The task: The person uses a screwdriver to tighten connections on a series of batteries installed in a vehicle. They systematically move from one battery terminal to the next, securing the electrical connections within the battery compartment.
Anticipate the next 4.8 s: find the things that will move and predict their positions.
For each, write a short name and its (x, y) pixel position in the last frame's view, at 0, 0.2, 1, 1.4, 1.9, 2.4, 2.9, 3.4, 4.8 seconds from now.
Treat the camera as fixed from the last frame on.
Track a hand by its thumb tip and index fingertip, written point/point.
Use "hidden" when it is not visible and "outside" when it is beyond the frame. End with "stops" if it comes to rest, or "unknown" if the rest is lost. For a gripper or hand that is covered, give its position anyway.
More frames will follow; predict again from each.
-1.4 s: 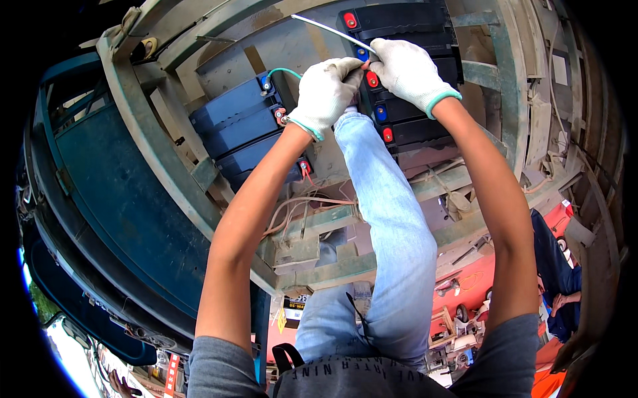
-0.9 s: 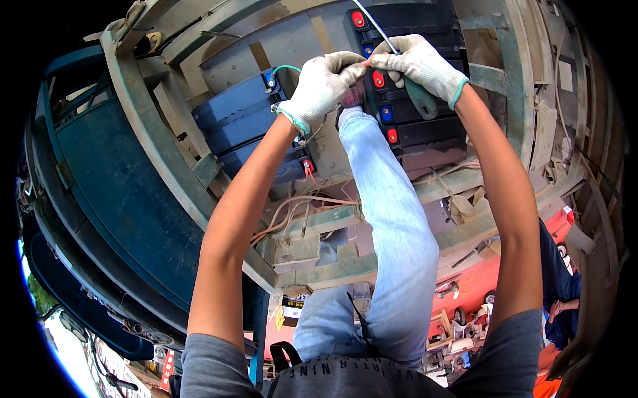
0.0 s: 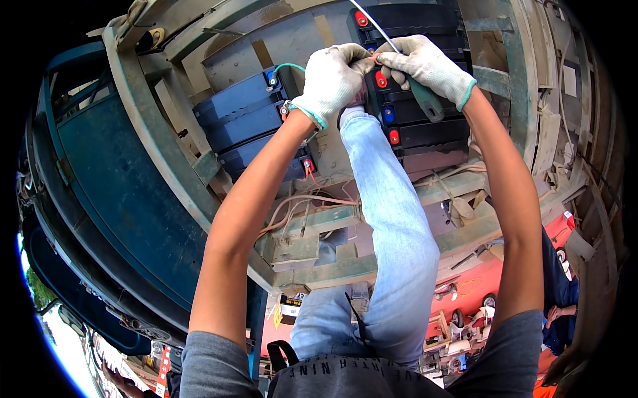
green-handled screwdriver: (398, 53) (395, 54) (446, 100) (445, 99) (464, 70) (461, 37) (420, 1) (397, 3) (399, 6)
green battery jumper wire: (298, 67) (298, 68) (302, 67) (306, 67) (307, 67) (306, 65) (305, 68) (307, 68) (316, 69)
left hand: (368, 61)/(363, 56) (366, 60)/(362, 58) (367, 37)/(364, 44) (371, 37)/(367, 43) (373, 33)/(366, 35) (366, 26)/(358, 30) (358, 23)/(352, 27) (360, 25)/(353, 27) (360, 25)/(357, 25)
right hand: (381, 53)/(378, 62) (378, 55)/(376, 64) (449, 105)/(436, 106) (447, 102)/(434, 105) (453, 77)/(464, 76) (491, 52)/(493, 34) (443, 9)/outside (424, 13)/outside (444, 12)/outside

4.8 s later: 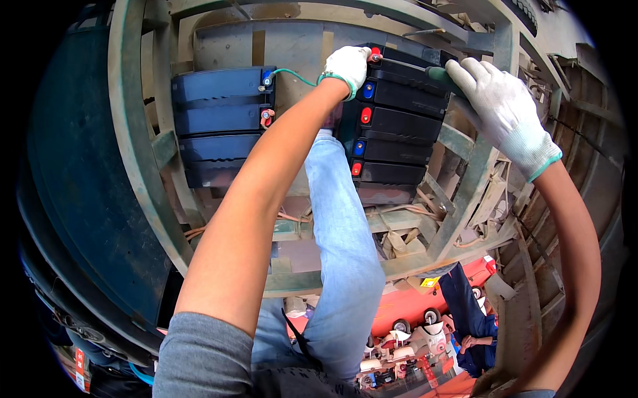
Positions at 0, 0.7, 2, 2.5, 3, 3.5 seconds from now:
green-handled screwdriver: (433, 73) (434, 69) (437, 67) (434, 64) (423, 58) (425, 55)
left hand: (368, 58)/(364, 57) (370, 64)/(367, 66) (377, 61)/(378, 63) stops
right hand: (464, 94)/(459, 70) (447, 57)/(445, 83) (455, 61)/(462, 87) (454, 51)/(462, 78) (448, 58)/(452, 38) (445, 49)/(452, 38)

